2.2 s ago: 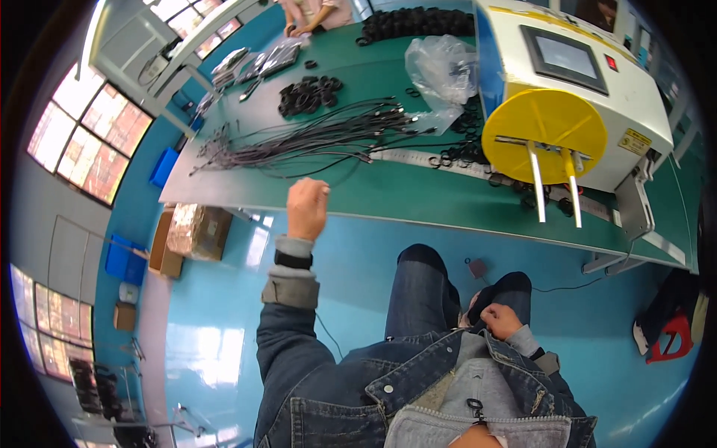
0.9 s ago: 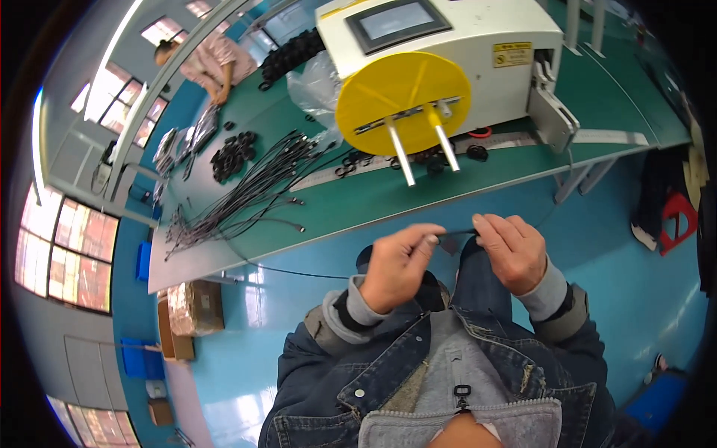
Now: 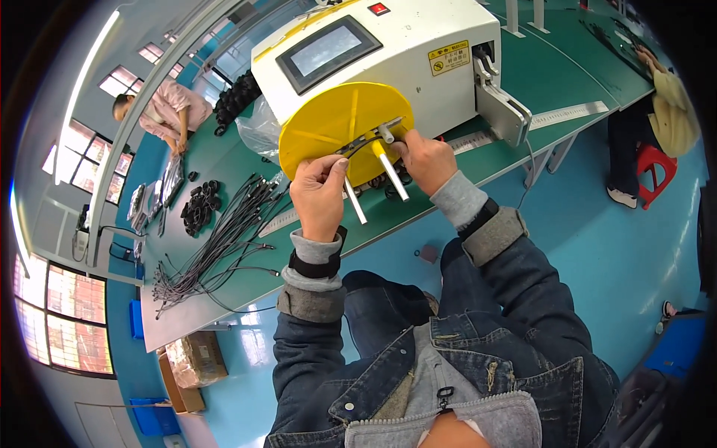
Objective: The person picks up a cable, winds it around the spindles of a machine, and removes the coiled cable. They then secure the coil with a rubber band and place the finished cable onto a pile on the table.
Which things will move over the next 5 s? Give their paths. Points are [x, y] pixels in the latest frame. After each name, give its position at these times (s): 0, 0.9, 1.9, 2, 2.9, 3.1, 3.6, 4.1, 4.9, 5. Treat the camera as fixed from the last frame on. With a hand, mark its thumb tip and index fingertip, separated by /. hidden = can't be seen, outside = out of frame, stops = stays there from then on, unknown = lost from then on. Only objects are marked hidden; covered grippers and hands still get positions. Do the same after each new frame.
black cable: [347, 155] [342, 174] [378, 167] [380, 164] [381, 170] [376, 172] [377, 168] [378, 169] [402, 221] [396, 242]
left hand: [343, 164]/[340, 160] [336, 185]/[330, 175] [382, 184]/[378, 177] [382, 184]/[377, 176] [369, 176]/[359, 157] [359, 175]/[355, 157] [377, 179]/[347, 147] [381, 183]/[362, 165] [408, 237]/[388, 230] [403, 254]/[387, 240]
right hand: [400, 150]/[411, 150] [457, 247]/[463, 248] [415, 209]/[422, 199] [402, 198]/[409, 173] [398, 183]/[396, 192] [397, 166]/[395, 167] [404, 175]/[386, 149] [389, 188]/[390, 146] [402, 225]/[408, 206] [401, 240]/[403, 223]

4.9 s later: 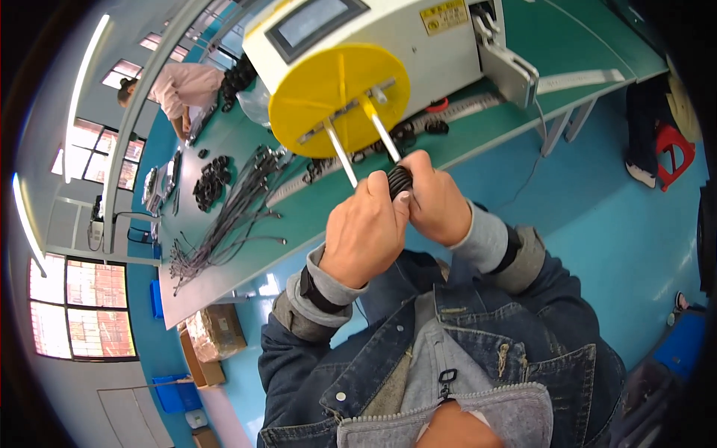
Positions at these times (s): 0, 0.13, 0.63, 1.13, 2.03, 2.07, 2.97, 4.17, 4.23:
black cable: [399, 181] [395, 204] [394, 221] [405, 243] [368, 198] [367, 197] [395, 247] [354, 246] [351, 244]
black rubber band: hidden hidden hidden hidden [399, 158] [397, 163] [388, 252] hidden hidden
left hand: [404, 198]/[384, 191] [400, 215]/[386, 202] [403, 219]/[410, 225] [414, 254]/[417, 256] [381, 195]/[388, 189] [381, 193]/[388, 187] [405, 267]/[410, 258] [329, 227]/[363, 229] [325, 228]/[356, 230]
right hand: [400, 185]/[405, 166] [400, 202]/[402, 184] [398, 214]/[403, 198] [415, 247]/[409, 228] [406, 150]/[400, 153] [404, 156]/[399, 159] [398, 245]/[376, 229] [449, 231]/[448, 232] [449, 234]/[448, 236]

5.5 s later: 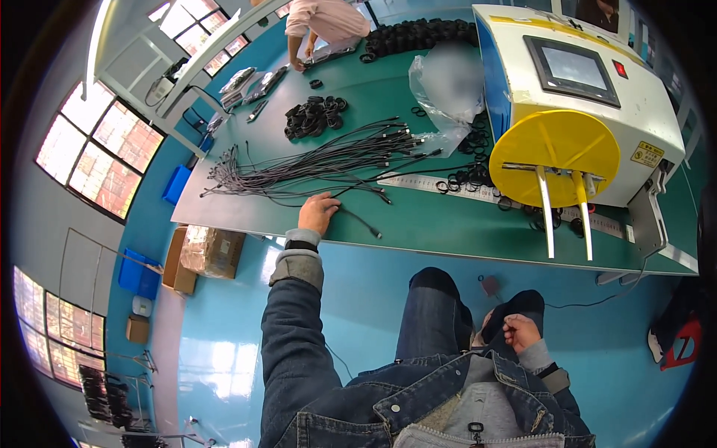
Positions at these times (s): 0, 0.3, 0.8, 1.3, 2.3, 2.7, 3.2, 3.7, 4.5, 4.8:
black cable: [319, 205] [357, 227] [482, 299] [553, 194] [581, 221] [600, 227] [609, 231] [598, 227] [607, 237] [602, 246]
left hand: [332, 209]/[337, 202] [397, 233]/[410, 225] [519, 300]/[532, 282] [537, 187]/[537, 181] [519, 213]/[519, 197] [532, 221]/[534, 206] [564, 227]/[569, 212] [557, 219]/[556, 174] [568, 234]/[559, 222] [571, 240]/[560, 234]
right hand: [509, 318]/[507, 321] [538, 305]/[533, 295] [581, 298]/[591, 285] [572, 193]/[578, 192] [530, 316]/[531, 318] [533, 314]/[534, 316] [563, 239]/[587, 215] [542, 226]/[578, 183] [551, 223]/[560, 218] [556, 231]/[555, 228]

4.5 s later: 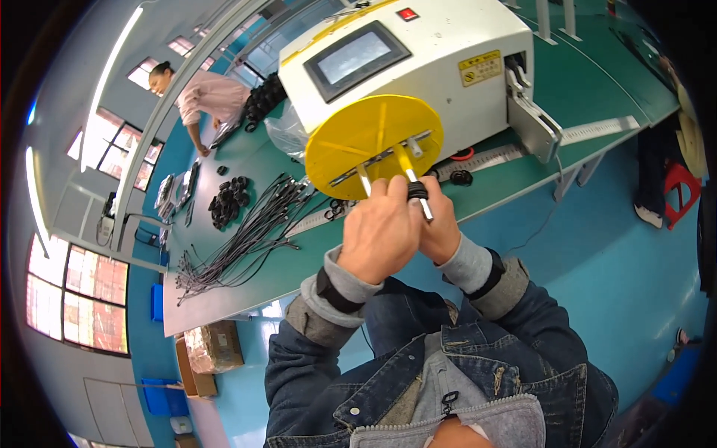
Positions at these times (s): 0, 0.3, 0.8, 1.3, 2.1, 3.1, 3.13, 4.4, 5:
black cable: [416, 190] [423, 192] [443, 283] [436, 285] [417, 292] [392, 249] [394, 250] [417, 285] [420, 283]
black rubber band: hidden hidden hidden hidden hidden [415, 243] [416, 246] [417, 282] hidden
left hand: [412, 201]/[401, 196] [419, 205]/[406, 205] [447, 299]/[446, 257] [446, 303]/[438, 300] [431, 305]/[428, 307] [408, 250]/[406, 245] [411, 251]/[408, 246] [404, 281]/[432, 273] [422, 299]/[437, 280]
right hand: [399, 199]/[412, 188] [407, 203]/[414, 198] [444, 283]/[442, 277] [433, 284]/[435, 275] [427, 292]/[420, 278] [422, 241]/[417, 245] [422, 244]/[417, 248] [436, 265]/[433, 254] [424, 280]/[420, 267]

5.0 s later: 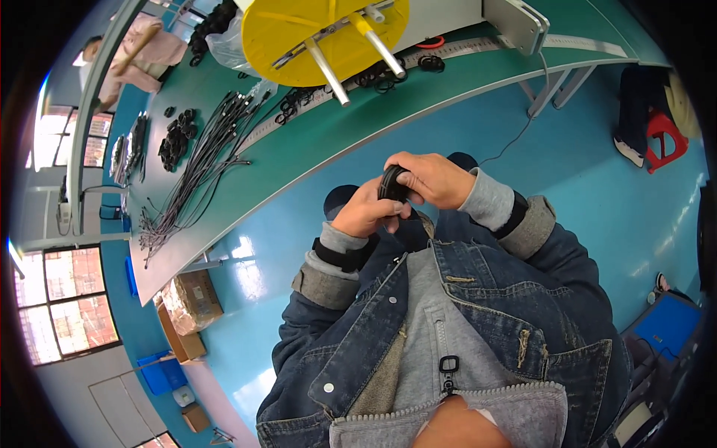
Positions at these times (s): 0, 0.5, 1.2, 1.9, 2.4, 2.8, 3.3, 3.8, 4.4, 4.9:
black cable: hidden hidden [221, 186] [268, 248] [348, 186] [314, 74] [319, 65] [314, 61] [346, 55] [362, 48]
left hand: [397, 203]/[412, 181] [415, 208]/[408, 199] [229, 186]/[224, 179] [345, 231]/[349, 213] [387, 181]/[399, 173] [309, 80]/[311, 76] [311, 78]/[312, 72] [300, 81]/[295, 68] [330, 90]/[322, 76] [372, 71]/[362, 63]
right hand: [398, 181]/[391, 167] [384, 205]/[390, 186] [421, 205]/[423, 205] [423, 198]/[406, 181] [464, 130]/[457, 115] [387, 54]/[395, 46] [421, 74]/[431, 70] [444, 145]/[449, 145] [442, 153]/[446, 153] [413, 85]/[417, 68]

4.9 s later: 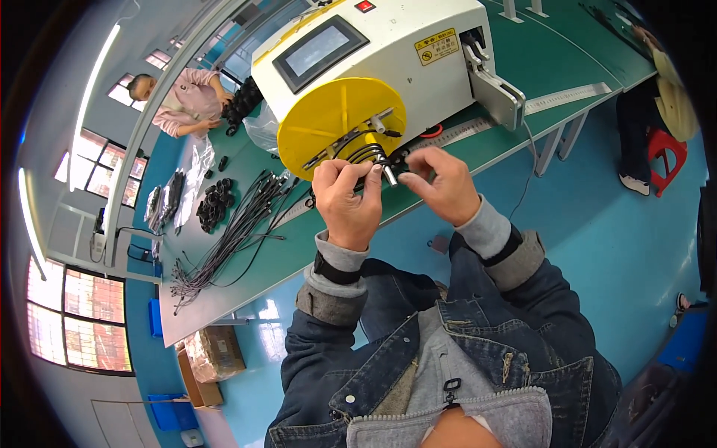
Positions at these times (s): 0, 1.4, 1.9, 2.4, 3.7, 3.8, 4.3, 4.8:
black cable: [367, 156] [382, 169] [401, 208] [389, 242] [388, 256] [388, 256] [387, 263] [394, 265]
left hand: [376, 174]/[367, 168] [377, 177]/[368, 171] [395, 220]/[387, 204] [393, 248]/[406, 249] [391, 270]/[393, 266] [393, 273]/[391, 265] [398, 274]/[400, 275] [404, 274]/[406, 276]
right hand: [409, 180]/[412, 164] [372, 178]/[388, 162] [394, 210]/[402, 202] [390, 235]/[393, 225] [397, 247]/[403, 242] [397, 248]/[404, 242] [391, 263]/[398, 248] [397, 264]/[402, 252]

